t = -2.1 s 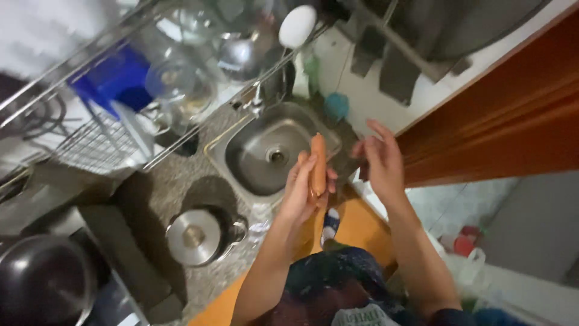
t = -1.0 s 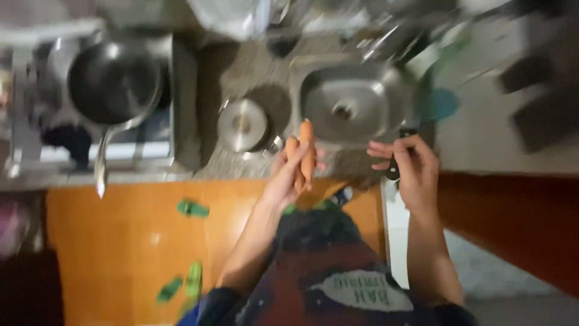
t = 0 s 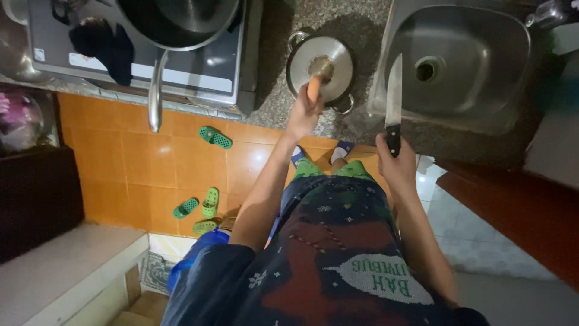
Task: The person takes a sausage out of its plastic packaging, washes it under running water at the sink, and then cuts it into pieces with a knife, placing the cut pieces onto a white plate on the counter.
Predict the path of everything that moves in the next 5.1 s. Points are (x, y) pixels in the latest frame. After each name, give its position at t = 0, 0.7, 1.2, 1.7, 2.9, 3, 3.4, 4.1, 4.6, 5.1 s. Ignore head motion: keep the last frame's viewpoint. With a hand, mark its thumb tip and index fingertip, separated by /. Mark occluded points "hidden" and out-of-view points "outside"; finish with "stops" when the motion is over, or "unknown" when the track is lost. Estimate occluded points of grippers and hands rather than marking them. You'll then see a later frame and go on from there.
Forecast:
orange sausage: (314, 89) (314, 89) (313, 94) (328, 139) (332, 139) (335, 141) (329, 147) (330, 166) (321, 146) (321, 143)
black-handled kitchen knife: (394, 105) (377, 110) (370, 108) (391, 96) (340, 135) (340, 129) (377, 111) (370, 130) (349, 153) (341, 150)
left hand: (320, 99)/(311, 83) (309, 99)/(305, 77) (310, 104)/(309, 85) (320, 130)/(331, 121) (321, 141)/(328, 128) (326, 143)/(332, 131) (315, 138)/(332, 124) (319, 154)/(331, 151) (320, 157)/(324, 135) (319, 152)/(318, 134)
right hand: (378, 138)/(377, 144) (369, 141)/(372, 151) (366, 138)/(363, 143) (384, 139)/(375, 141) (353, 172)/(369, 161) (354, 170)/(367, 166) (371, 161)/(370, 160) (368, 168)/(367, 163) (368, 172)/(369, 172) (356, 176)/(362, 177)

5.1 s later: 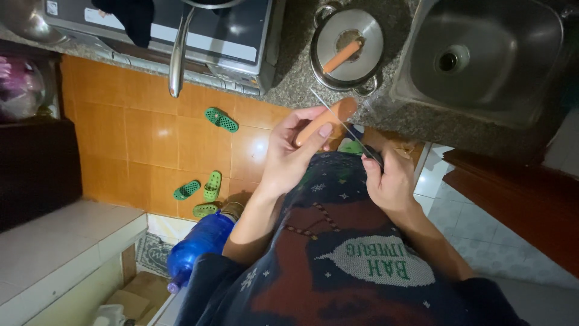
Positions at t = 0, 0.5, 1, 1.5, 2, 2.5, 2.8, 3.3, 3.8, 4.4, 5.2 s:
orange sausage: (327, 121) (354, 86) (357, 47) (360, 44) (355, 49) (342, 79) (312, 104) (306, 73) (327, 59) (360, 38) (360, 38)
black-handled kitchen knife: (348, 129) (356, 92) (359, 66) (354, 73) (388, 52) (406, 59) (389, 63) (400, 52) (411, 48) (393, 53) (355, 137)
short sausage end piece: hidden hidden hidden hidden (359, 61) (357, 101) (335, 111) (357, 91) (383, 90) (371, 93) (339, 127)
left hand: (325, 131)/(324, 112) (347, 105)/(342, 94) (352, 71)/(350, 64) (351, 69)/(348, 63) (346, 74)/(345, 66) (344, 115)/(340, 100) (323, 130)/(321, 115) (312, 85)/(305, 71) (326, 46)/(328, 31) (365, 97)/(365, 75) (336, 135)/(332, 111)
right hand: (364, 156)/(370, 158) (365, 127)/(370, 119) (364, 95)/(364, 98) (359, 99)/(360, 103) (365, 83)/(361, 89) (360, 104)/(366, 108) (342, 118)/(348, 120) (373, 88)/(366, 94) (395, 81)/(374, 96) (387, 83)/(380, 92) (372, 164)/(370, 165)

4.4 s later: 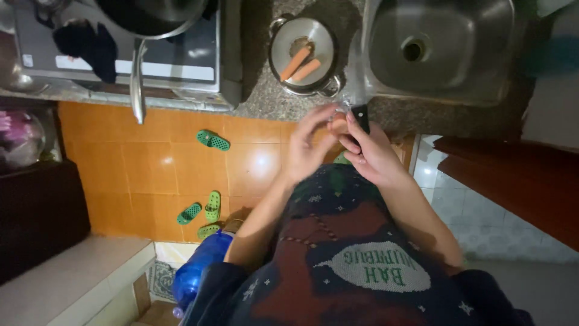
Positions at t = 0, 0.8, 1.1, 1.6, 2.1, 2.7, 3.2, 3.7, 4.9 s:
black-handled kitchen knife: (357, 86) (321, 170) (319, 168) (322, 162) (320, 140) (320, 139) (335, 137) (321, 153) (324, 136)
short sausage end piece: (339, 124) (301, 165) (303, 160) (300, 149) (308, 155) (311, 150) (283, 136) (298, 149) (315, 157)
left hand: (334, 128)/(332, 107) (298, 173)/(293, 149) (291, 165)/(304, 145) (287, 158)/(303, 137) (304, 160)/(305, 145) (306, 154)/(307, 144) (278, 146)/(273, 126) (292, 157)/(292, 137) (311, 162)/(308, 148)
right hand: (353, 115)/(348, 123) (337, 199)/(338, 197) (337, 200)/(339, 196) (334, 192)/(340, 191) (334, 185)/(332, 192) (339, 183)/(331, 198) (348, 187)/(337, 198) (333, 193)/(330, 197) (336, 187)/(325, 196)

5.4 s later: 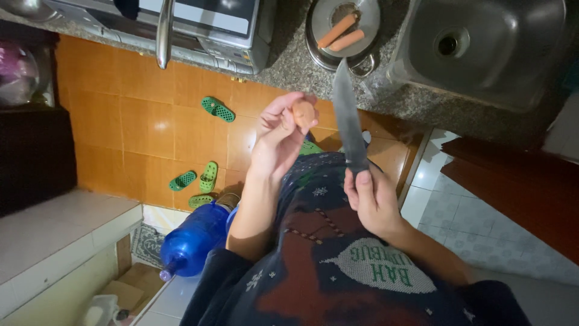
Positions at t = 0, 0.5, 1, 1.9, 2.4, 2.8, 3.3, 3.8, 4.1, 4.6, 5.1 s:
black-handled kitchen knife: (348, 120) (392, 93) (429, 100) (422, 96) (398, 101) (423, 102) (418, 100) (396, 112) (386, 123) (403, 132) (414, 146)
short sausage end piece: (304, 113) (334, 146) (347, 145) (367, 156) (378, 186) (387, 180) (374, 134) (376, 139) (371, 142) (392, 160) (397, 163)
left hand: (288, 115)/(298, 95) (319, 144)/(328, 127) (330, 154)/(340, 134) (363, 170)/(361, 140) (382, 214)/(391, 172) (397, 202)/(392, 168) (359, 147)/(363, 127) (365, 146)/(352, 107) (364, 151)/(346, 108) (384, 170)/(368, 120) (389, 173)/(383, 135)
right hand: (360, 174)/(346, 184) (356, 157)/(354, 162) (350, 159)/(359, 141) (382, 159)/(365, 148) (392, 183)/(385, 174) (403, 177)/(388, 167) (426, 176)/(400, 161) (409, 180)/(394, 170) (404, 182)/(392, 171) (412, 191)/(399, 180) (411, 202)/(397, 182)

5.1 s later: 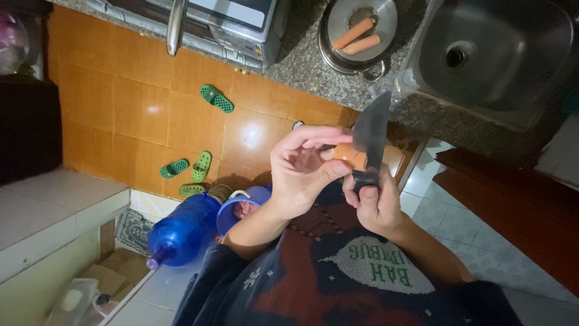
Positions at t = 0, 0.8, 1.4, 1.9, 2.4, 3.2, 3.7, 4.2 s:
black-handled kitchen knife: (372, 140) (354, 108) (355, 149) (340, 147) (339, 134) (375, 169) (355, 161) (345, 137)
short sausage end piece: (350, 157) (338, 140) (322, 148) (320, 146) (323, 146) (339, 174) (335, 173) (335, 158)
left hand: (344, 166)/(336, 129) (327, 148)/(323, 128) (315, 155)/(318, 130) (311, 153)/(317, 129) (320, 161)/(316, 134) (343, 189)/(338, 165) (339, 188)/(332, 162) (335, 168)/(332, 143)
right hand: (367, 196)/(358, 176) (369, 172)/(347, 160) (376, 184)/(365, 165) (363, 180)/(360, 172) (363, 177)/(358, 166) (385, 203)/(367, 188) (371, 200)/(360, 191) (365, 188)/(350, 179)

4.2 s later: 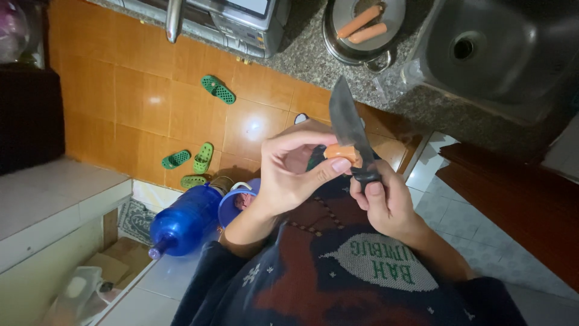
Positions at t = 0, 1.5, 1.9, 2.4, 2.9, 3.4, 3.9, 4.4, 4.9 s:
black-handled kitchen knife: (353, 133) (327, 27) outside outside (413, 10) outside outside hidden hidden
short sausage end piece: (343, 155) (244, 45) outside outside outside outside outside hidden hidden
left hand: (342, 165)/(340, 140) (245, 57)/(232, 43) outside outside (338, 1)/outside outside outside unknown
right hand: (371, 186)/(355, 176) (333, 79)/(311, 79) (357, 10)/(340, 11) (393, 21)/(373, 22) (412, 50)/(394, 52) (413, 49)/(392, 48) (443, 5)/outside unknown

